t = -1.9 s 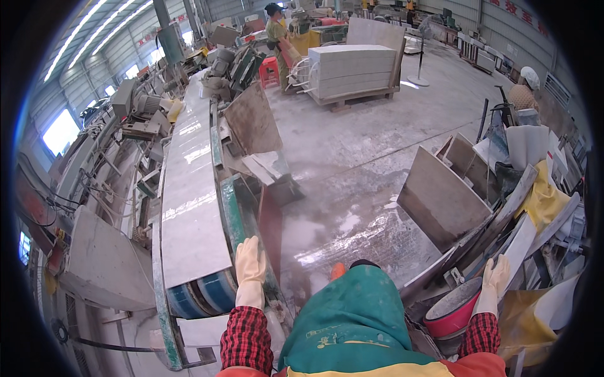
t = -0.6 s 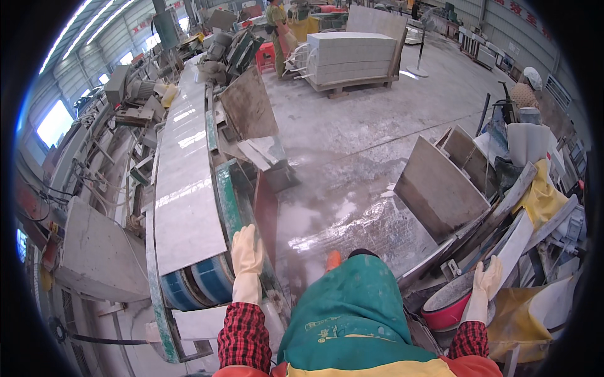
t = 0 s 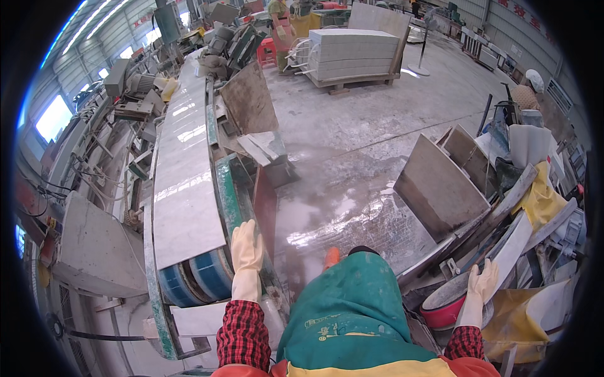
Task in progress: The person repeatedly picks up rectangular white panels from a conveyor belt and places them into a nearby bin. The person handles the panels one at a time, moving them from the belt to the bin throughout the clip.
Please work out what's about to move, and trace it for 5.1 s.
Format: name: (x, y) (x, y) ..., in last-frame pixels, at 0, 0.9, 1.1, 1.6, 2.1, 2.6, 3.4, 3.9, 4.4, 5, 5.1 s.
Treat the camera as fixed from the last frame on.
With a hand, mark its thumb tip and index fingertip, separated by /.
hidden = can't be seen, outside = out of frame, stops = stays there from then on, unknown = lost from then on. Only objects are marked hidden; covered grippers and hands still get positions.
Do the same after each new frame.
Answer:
white rectangular stone panel: (510, 250) (510, 250) (510, 250) (507, 253) (509, 255) (394, 192) (195, 261) (193, 258) (192, 258) (192, 249) (192, 249)
left hand: (259, 236)/(252, 221) (260, 237)/(254, 222) (259, 238)/(254, 222) (258, 236)/(254, 225) (258, 236)/(254, 226) (301, 229)/(296, 217) (193, 273)/(190, 270) (191, 267)/(189, 265) (184, 265)/(194, 272) (245, 235)/(239, 220) (259, 235)/(252, 218)
right hand: (478, 269)/(490, 260) (473, 274)/(487, 264) (476, 277)/(497, 266) (478, 280)/(499, 269) (487, 278)/(500, 268) (403, 230)/(402, 196) (411, 211)/(411, 191) (487, 254)/(493, 244) (482, 255)/(491, 245) (500, 247)/(507, 244) (500, 245)/(505, 245)

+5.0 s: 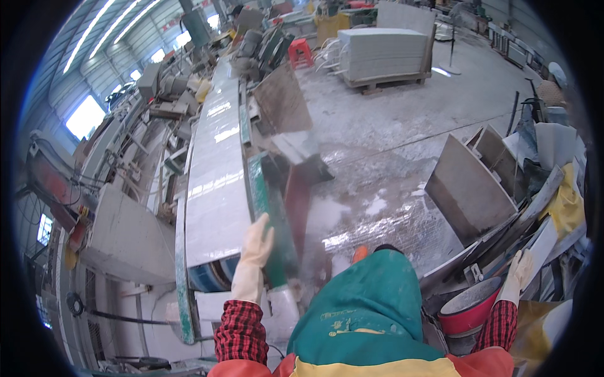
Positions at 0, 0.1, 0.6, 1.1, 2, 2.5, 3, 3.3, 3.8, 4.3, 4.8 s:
white rectangular stone panel: (536, 251) (536, 251) (536, 251) (536, 251) (536, 251) (536, 251) (536, 251) (536, 251) (534, 255) (511, 221) (284, 220)
left hand: (271, 230)/(265, 215) (283, 230)/(278, 214) (284, 237)/(280, 224) (283, 238)/(279, 226) (283, 238)/(279, 225) (283, 238)/(279, 224) (283, 238)/(280, 225) (284, 238)/(281, 225) (285, 236)/(282, 225) (292, 224)/(289, 214) (274, 235)/(275, 225)
right hand: (523, 252)/(530, 249) (523, 251)/(528, 250) (519, 252)/(530, 252) (517, 257)/(529, 254) (518, 256)/(529, 251) (517, 256)/(527, 251) (516, 257)/(527, 251) (512, 259)/(527, 250) (509, 282)/(524, 269) (501, 239)/(513, 216) (300, 245)/(279, 234)

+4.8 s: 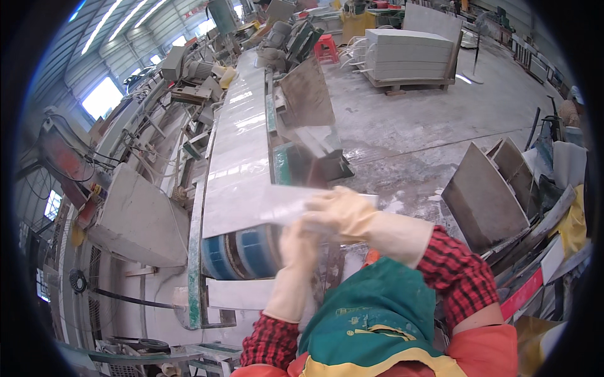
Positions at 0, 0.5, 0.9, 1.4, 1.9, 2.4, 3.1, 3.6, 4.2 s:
white rectangular stone panel: (316, 209) (241, 241) (241, 239) (242, 238) (241, 239) (246, 227) stops
left hand: (301, 223)/(303, 214) (230, 254)/(228, 251) (231, 251)/(229, 248) (230, 249)/(233, 248) (226, 251)/(213, 249) (316, 229)/(313, 211) (311, 230)/(312, 222) stops
right hand: (328, 236)/(308, 223) (447, 209)/(449, 189) (512, 252)/(518, 243) (499, 254)/(503, 245) (524, 256)/(530, 248) (532, 265)/(538, 265) (534, 269)/(541, 267) (533, 272)/(539, 269) (530, 275)/(537, 272)

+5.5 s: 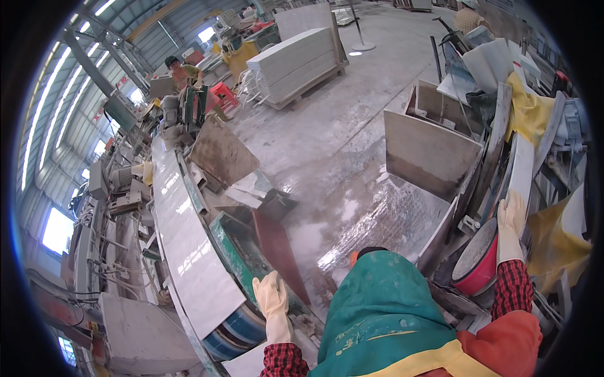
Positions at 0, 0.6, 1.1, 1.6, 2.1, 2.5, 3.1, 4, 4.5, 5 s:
white rectangular stone panel: (520, 174) (520, 174) (520, 174) (520, 174) (520, 174) (515, 181) (406, 164) (230, 318) (226, 324) (225, 318)
left hand: (279, 281)/(277, 274) (280, 281)/(276, 273) (281, 281)/(276, 273) (280, 280)/(276, 273) (280, 280)/(276, 273) (280, 280)/(278, 274) (283, 263)/(283, 252) (237, 322)/(243, 308) (227, 333)/(230, 325) (224, 327)/(228, 321)
right hand: (506, 201)/(513, 190) (503, 208)/(512, 195) (501, 212)/(511, 198) (498, 217)/(508, 201) (495, 222)/(506, 206) (501, 222)/(518, 205) (411, 193)/(411, 169) (262, 317)/(248, 314) (408, 198)/(403, 184) (456, 207)/(454, 196)

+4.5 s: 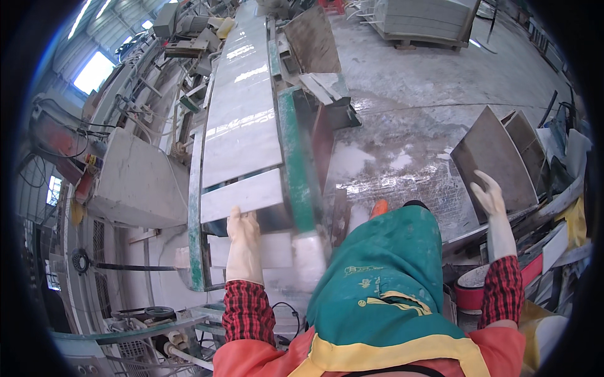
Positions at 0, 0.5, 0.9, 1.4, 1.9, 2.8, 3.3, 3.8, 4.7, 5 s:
white rectangular stone panel: (242, 196) (243, 190) (243, 190) (242, 188) (242, 185) (240, 180) (241, 183) (240, 182) (239, 171) (239, 171)
left hand: (233, 207)/(240, 201) (233, 199)/(240, 195) (231, 195)/(243, 197) (231, 194)/(243, 195) (231, 190)/(240, 189) (228, 185)/(237, 187) (234, 187)/(241, 196) (239, 193)/(242, 205) (324, 178)/(324, 168) (323, 176)/(324, 168)
right hand: (475, 186)/(477, 171) (496, 227)/(499, 218) (489, 224)/(493, 213) (483, 226)/(486, 216) (485, 233)/(489, 222) (487, 234)/(491, 224) (495, 231)/(497, 223) (535, 241)/(547, 238) (527, 254)/(532, 259) (526, 255)/(531, 259)

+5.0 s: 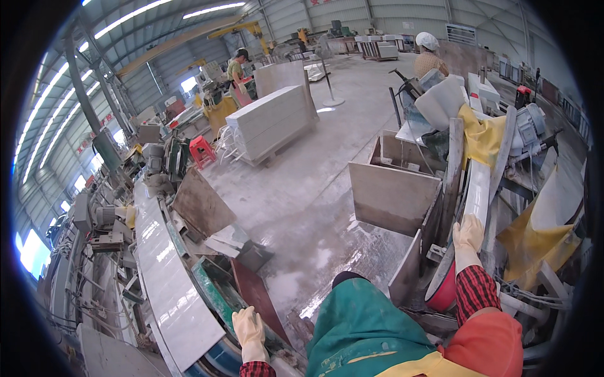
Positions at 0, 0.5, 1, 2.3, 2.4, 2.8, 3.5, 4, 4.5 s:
white rectangular stone panel: (476, 199) (476, 199) (479, 193) (217, 354) (218, 359) (212, 359) (211, 360) (209, 357) (208, 355)
left hand: (258, 315)/(254, 310) (257, 315)/(256, 312) (260, 312)/(259, 309) (220, 366)/(214, 362) (218, 369)/(212, 367) (214, 369)/(210, 368) (210, 367)/(209, 367) (208, 363)/(214, 368) (205, 364)/(213, 368)
right hand: (459, 224)/(466, 220) (461, 232)/(472, 221) (488, 199)/(489, 200) (245, 352)/(227, 345) (256, 335)/(241, 325) (397, 226)/(394, 215) (463, 214)/(468, 203) (462, 220)/(468, 207) (468, 207)/(476, 194)

